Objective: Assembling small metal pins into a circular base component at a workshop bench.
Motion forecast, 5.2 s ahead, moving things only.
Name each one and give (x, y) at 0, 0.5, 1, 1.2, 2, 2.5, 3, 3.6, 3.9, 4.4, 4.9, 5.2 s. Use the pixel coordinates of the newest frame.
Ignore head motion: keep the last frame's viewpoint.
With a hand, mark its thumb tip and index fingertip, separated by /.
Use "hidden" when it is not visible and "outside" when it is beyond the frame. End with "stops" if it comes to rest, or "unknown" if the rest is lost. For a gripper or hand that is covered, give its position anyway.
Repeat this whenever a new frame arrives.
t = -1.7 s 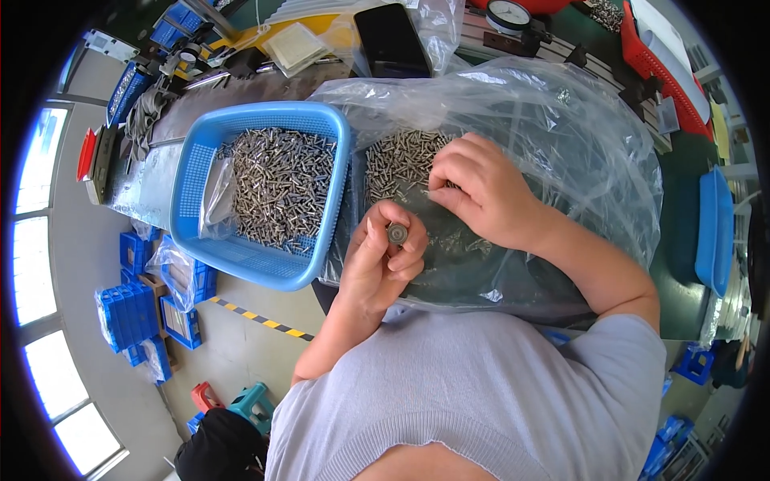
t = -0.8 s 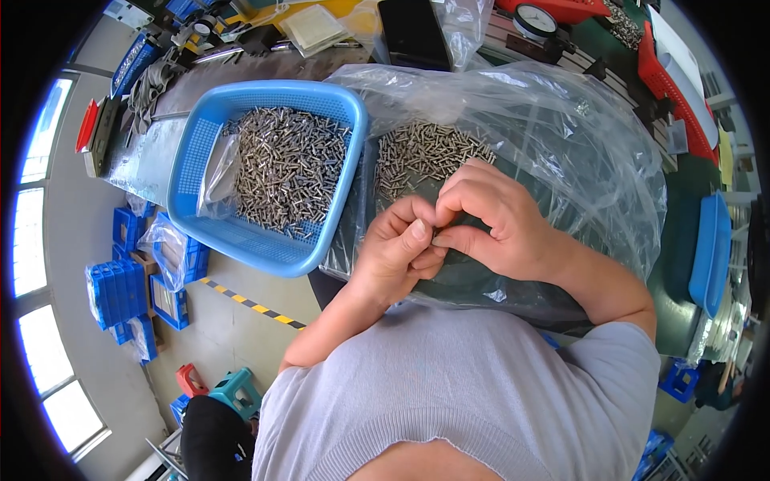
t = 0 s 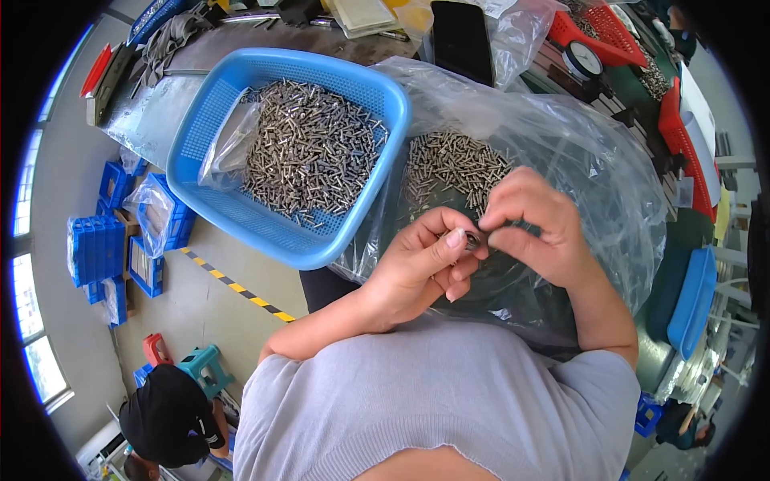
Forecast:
round metal base: (472, 240) (466, 255) (459, 249) (459, 247) (457, 252) (451, 241) (456, 245) (453, 242) (452, 250) (453, 231) (458, 237) (455, 237)
small metal pin: hidden (457, 209) (472, 234) (463, 242) hidden hidden hidden hidden hidden hidden hidden hidden
small metal pin: hidden hidden hidden hidden hidden hidden (460, 208) (458, 242) hidden hidden hidden hidden
small metal pin: hidden hidden hidden hidden hidden hidden hidden hidden hidden hidden (463, 210) (460, 238)
left hand: (459, 231)/(470, 232) (458, 246)/(463, 244) (448, 234)/(462, 236) (448, 232)/(463, 235) (449, 238)/(461, 242) (436, 229)/(456, 229) (440, 231)/(459, 233) (437, 221)/(458, 230) (442, 230)/(456, 239) (435, 217)/(457, 227) (440, 224)/(460, 226) (440, 225)/(457, 225)
right hand: (493, 234)/(495, 216) (475, 213)/(473, 200) (482, 230)/(486, 227) (475, 244)/(480, 238) (466, 252)/(473, 235) (479, 226)/(484, 212) (474, 216)/(475, 206) (474, 243)/(479, 238) (464, 250)/(472, 234) (475, 231)/(482, 214) (476, 212)/(482, 205) (474, 239)/(483, 231)

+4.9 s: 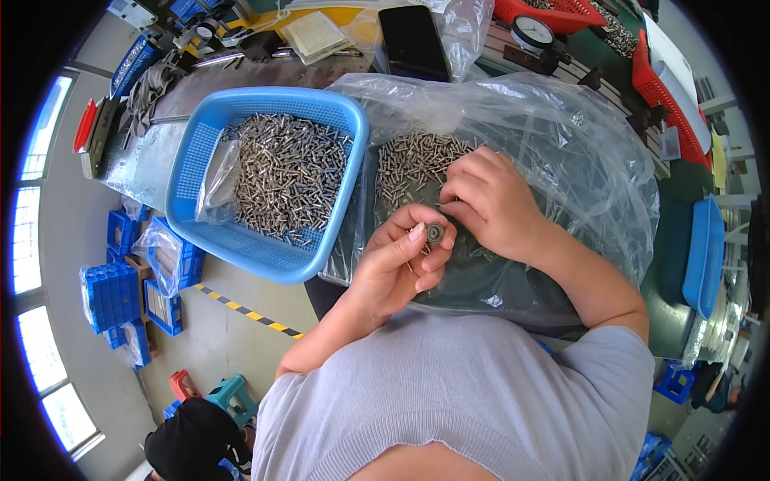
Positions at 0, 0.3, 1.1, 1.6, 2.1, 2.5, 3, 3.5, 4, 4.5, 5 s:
small metal pin: (439, 206) (436, 232) hidden hidden hidden hidden hidden hidden hidden hidden hidden
right hand: (452, 205)/(457, 197) (450, 231)/(457, 222) (449, 241)/(454, 223) (454, 206)/(453, 190) (446, 214)/(447, 203) (452, 219)/(452, 214) (446, 231)/(448, 221) (446, 237)/(450, 227) (447, 225)/(448, 217) (440, 243)/(441, 233) (446, 226)/(439, 216)

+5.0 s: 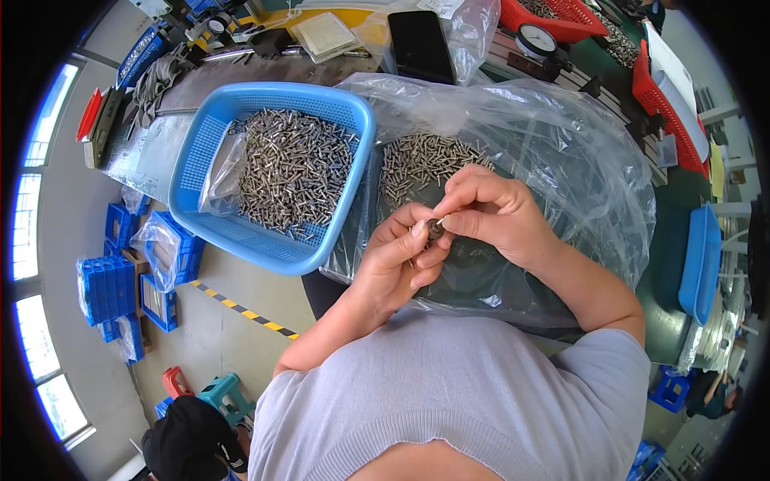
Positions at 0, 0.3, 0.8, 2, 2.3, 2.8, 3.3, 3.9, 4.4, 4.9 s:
small metal pin: hidden hidden hidden hidden (441, 211) (439, 227) hidden hidden hidden hidden
right hand: (448, 224)/(442, 213) (447, 228)/(443, 217) (446, 239)/(438, 216) (464, 205)/(460, 191) (457, 212)/(458, 202) (447, 223)/(456, 221) (439, 238)/(446, 222) (451, 234)/(459, 222) (469, 210)/(468, 201) (463, 209)/(465, 203)

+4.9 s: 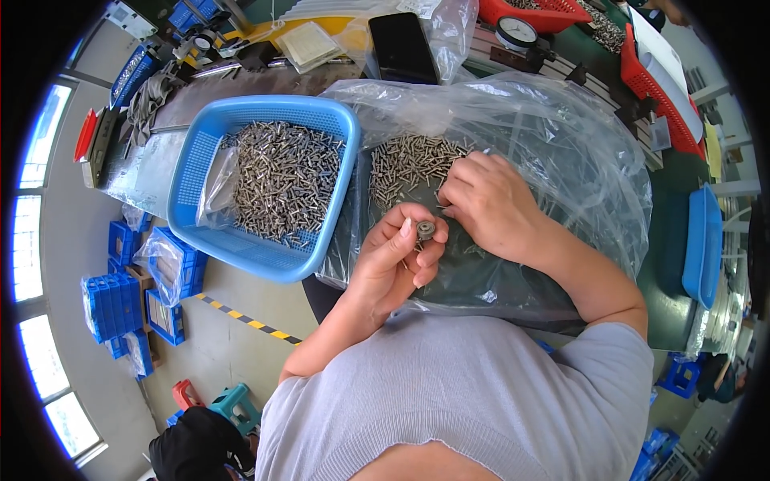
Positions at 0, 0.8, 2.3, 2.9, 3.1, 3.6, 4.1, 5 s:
small metal pin: (440, 208) (436, 225) hidden hidden hidden hidden hidden hidden
small metal pin: hidden hidden hidden (436, 212) (426, 225) hidden hidden hidden
right hand: (455, 208)/(456, 201) (443, 216)/(449, 217) (444, 201)/(447, 189) (443, 206)/(449, 197) (437, 221)/(442, 212) (438, 241)/(435, 224) (442, 237)/(446, 223) (452, 215)/(456, 205)

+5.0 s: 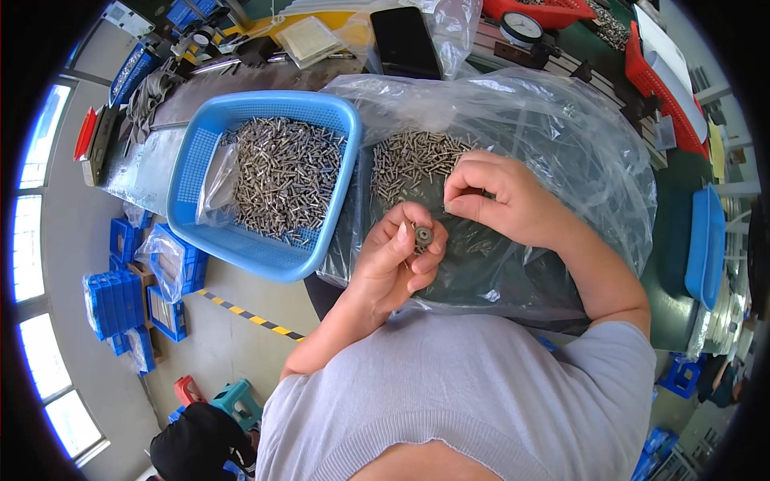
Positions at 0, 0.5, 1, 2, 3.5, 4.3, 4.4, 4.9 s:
small metal pin: (446, 207) (430, 233) hidden hidden hidden hidden hidden hidden
small metal pin: hidden hidden hidden hidden hidden hidden (438, 189) (432, 229)
right hand: (455, 212)/(459, 201) (441, 231)/(448, 223) (439, 238)/(441, 224) (462, 200)/(460, 188) (438, 233)/(441, 215) (451, 191)/(451, 181) (450, 191)/(456, 185) (443, 229)/(450, 220)

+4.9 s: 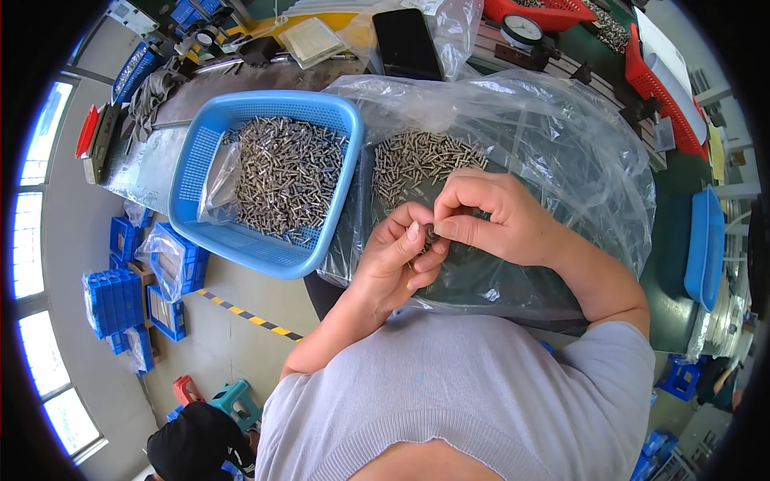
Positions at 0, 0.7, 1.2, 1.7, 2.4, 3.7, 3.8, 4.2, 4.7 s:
small metal pin: hidden hidden hidden hidden hidden hidden hidden (450, 202) (441, 216)
right hand: (444, 228)/(451, 220) (450, 229)/(454, 215) (459, 194)/(461, 183) (458, 191)/(462, 181) (449, 197)/(454, 190) (445, 228)/(451, 216) (455, 210)/(458, 202) (466, 207)/(462, 196) (451, 215)/(453, 210)

